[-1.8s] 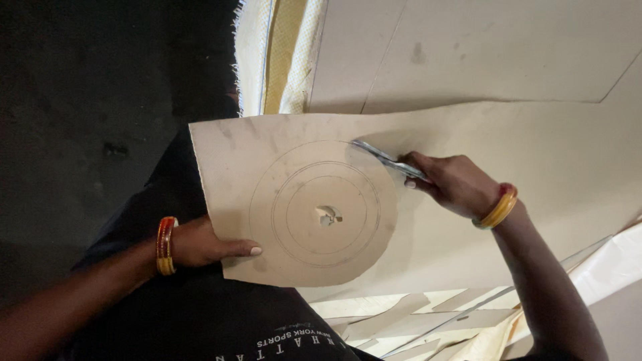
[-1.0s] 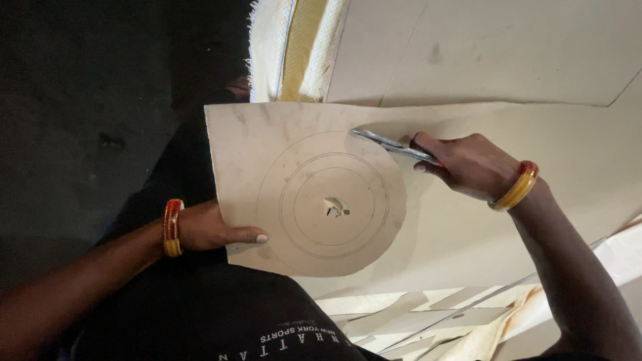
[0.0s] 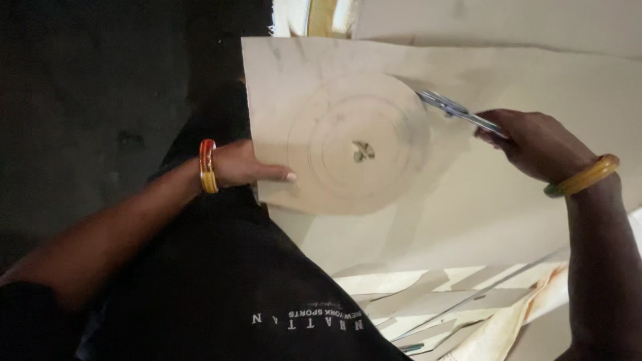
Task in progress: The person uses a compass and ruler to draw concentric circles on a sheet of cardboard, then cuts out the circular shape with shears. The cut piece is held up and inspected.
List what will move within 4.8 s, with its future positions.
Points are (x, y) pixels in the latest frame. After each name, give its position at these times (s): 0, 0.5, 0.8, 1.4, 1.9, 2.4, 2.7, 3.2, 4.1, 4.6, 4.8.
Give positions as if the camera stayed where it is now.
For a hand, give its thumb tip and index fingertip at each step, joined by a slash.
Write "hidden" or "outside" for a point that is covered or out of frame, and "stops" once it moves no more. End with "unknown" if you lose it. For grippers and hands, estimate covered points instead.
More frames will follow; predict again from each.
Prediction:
cardboard piece with drawn concentric circles: (355, 144) (345, 128) (302, 136) (262, 154) (251, 115) (316, 129) (358, 158) (437, 221) (445, 263) (444, 271) (451, 277)
red-handled metal shears: (461, 113) (391, 217) (375, 202) (302, 47) outside (369, 147) (412, 221) (400, 352) (407, 333) stops
left hand: (295, 175)/(296, 157) (279, 147)/(289, 134) (240, 177)/(250, 155) (193, 202)/(211, 181) (180, 168)/(194, 151) (206, 160)/(218, 138) (315, 99)/(316, 74) (370, 238)/(375, 225) (392, 288)/(404, 271) (394, 300)/(398, 287) (400, 308)/(402, 296)
right hand: (488, 140)/(479, 130) (392, 240)/(381, 234) (367, 219)/(357, 217) (299, 143)/(307, 114) (279, 92)/(286, 62) (346, 150)/(339, 127) (369, 213)/(378, 212) (388, 333)/(384, 331) (394, 342)/(385, 332) (393, 337)/(383, 330) (392, 336)/(381, 332)

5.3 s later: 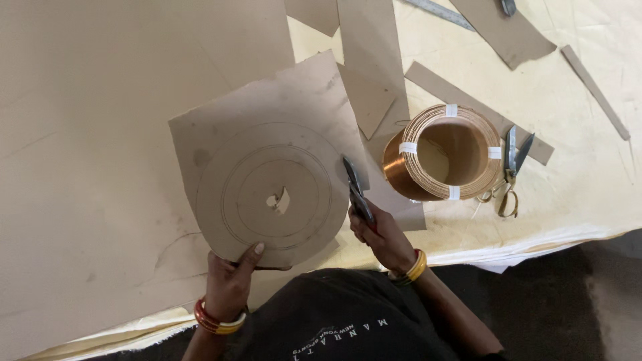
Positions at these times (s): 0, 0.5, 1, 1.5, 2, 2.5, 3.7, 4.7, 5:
cardboard piece with drawn concentric circles: (274, 185) (269, 193) (268, 200) (268, 206) (270, 212) (248, 175) (248, 193) (257, 196) (261, 196)
red-handled metal shears: (357, 194) (351, 197) (347, 198) (349, 199) (347, 202) (326, 194) (328, 206) (335, 200) (342, 196)
left hand: (259, 247)/(254, 243) (251, 256)/(254, 247) (245, 259)/(249, 253) (240, 259)/(244, 246) (237, 260)/(243, 252) (262, 257)/(251, 224) (279, 239)/(285, 232) (279, 245)/(282, 236) (281, 248)/(284, 239)
right hand: (351, 221)/(352, 223) (346, 223)/(347, 222) (343, 221)/(342, 219) (348, 220)/(348, 213) (342, 227)/(344, 228) (315, 217)/(310, 220) (320, 230)/(318, 231) (326, 221)/(327, 225) (334, 220)/(332, 222)

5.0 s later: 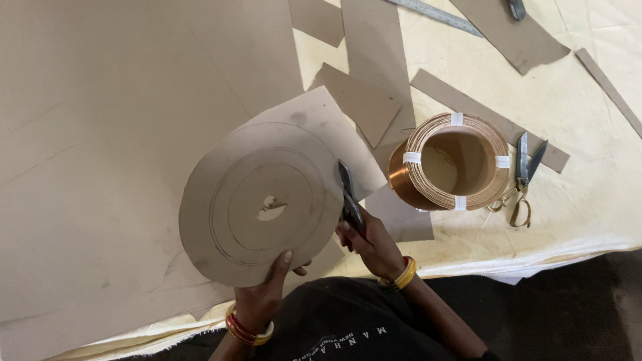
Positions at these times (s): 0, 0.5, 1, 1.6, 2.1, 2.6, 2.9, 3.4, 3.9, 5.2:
cardboard piece with drawn concentric circles: (269, 201) (271, 203) (269, 206) (276, 211) (280, 218) (280, 222) (284, 230) (282, 232) (281, 236) (280, 245)
left hand: (288, 251)/(292, 242) (287, 257)/(291, 250) (279, 265)/(285, 260) (280, 268)/(286, 266) (273, 272)/(280, 273) (274, 277)/(278, 279) (274, 281)/(278, 281) (269, 282)/(272, 281) (263, 284)/(268, 277) (247, 282)/(255, 265)
right hand: (343, 224)/(341, 226) (348, 221)/(344, 211) (352, 222)/(347, 204) (355, 224)/(352, 216) (354, 228)/(349, 204) (354, 227)/(348, 214) (356, 228)/(349, 214) (354, 229)/(349, 215) (357, 229)/(356, 222) (356, 234)/(354, 222)

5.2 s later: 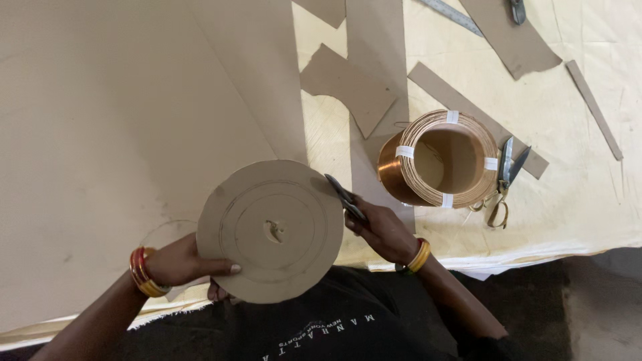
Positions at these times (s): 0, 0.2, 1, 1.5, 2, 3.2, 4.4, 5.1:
cardboard piece with drawn concentric circles: (271, 231) (271, 231) (180, 181) (197, 189) (220, 186) (264, 192) (256, 214) (237, 214)
red-handled metal shears: (346, 199) (345, 199) (344, 165) (338, 215) (356, 223) hidden (302, 192) (285, 189)
left hand: (235, 267)/(243, 250) (228, 264)/(238, 244) (175, 245)/(180, 239) (209, 237)/(207, 218) (218, 236)/(224, 214) (227, 234)/(234, 209) (221, 237)/(223, 215) (215, 244)/(216, 226)
right hand: (349, 223)/(347, 211) (345, 223)/(343, 217) (342, 188)/(338, 191) (319, 225)/(304, 211) (332, 237)/(321, 221) (316, 256)/(310, 256) (324, 242)/(315, 235) (309, 238)/(302, 230)

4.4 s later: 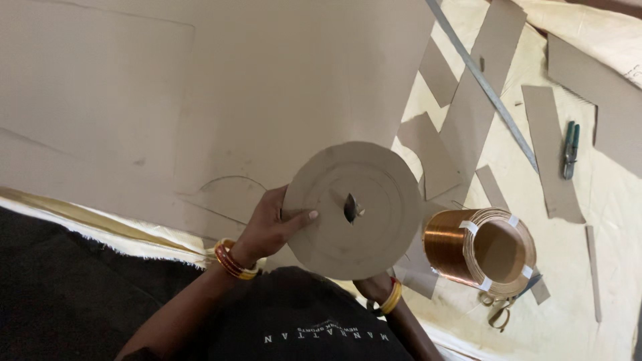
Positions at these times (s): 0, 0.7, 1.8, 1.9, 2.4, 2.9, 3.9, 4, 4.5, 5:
cardboard piece with drawn concentric circles: (351, 210) (335, 202) (349, 217) (354, 216) (362, 210) (367, 213) (384, 207) (380, 207) (381, 203) (388, 200)
red-handled metal shears: (351, 209) (335, 198) (304, 210) (307, 204) (308, 202) (300, 200) (319, 205) (317, 204) (307, 204) (317, 208)
left hand: (314, 214)/(316, 195) (306, 217)/(306, 202) (309, 179)/(307, 178) (309, 183)/(307, 181) (310, 189)/(308, 188) (322, 173)/(313, 183) (334, 189)/(324, 206) (332, 188)/(318, 207) (341, 174)/(326, 182) (342, 182)/(335, 184)
right hand: (350, 263)/(344, 252) (336, 253)/(331, 242) (315, 277)/(316, 258) (314, 276)/(314, 257) (308, 271)/(307, 254) (306, 275)/(303, 258) (303, 262)/(295, 262) (305, 259)/(297, 262) (307, 264)/(300, 268) (308, 260)/(298, 255)

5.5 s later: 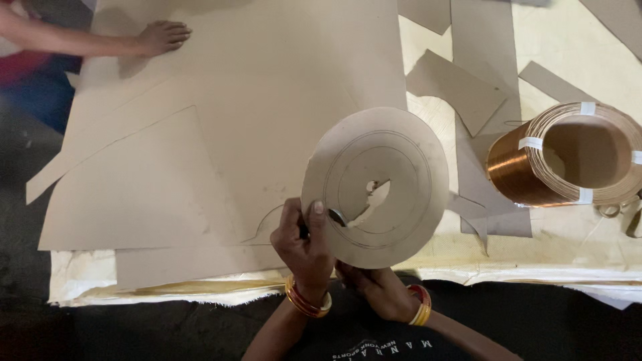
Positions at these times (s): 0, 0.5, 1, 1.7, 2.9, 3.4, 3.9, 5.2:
cardboard piece with drawn concentric circles: (375, 188) (372, 186) (375, 183) (372, 185) (379, 180) stops
left hand: (317, 203)/(319, 215) (316, 207)/(318, 225) (322, 200)/(318, 211) (326, 198)/(322, 206) (332, 186)/(323, 195) (334, 193)/(328, 206) (332, 199)/(330, 213) (332, 192)/(327, 202)
right hand: (349, 271)/(343, 271) (346, 271)/(339, 267) (345, 266)/(341, 260) (345, 266)/(346, 268) (343, 263)/(344, 265) (344, 263)/(341, 264) (343, 263)/(335, 258) (346, 264)/(347, 266)

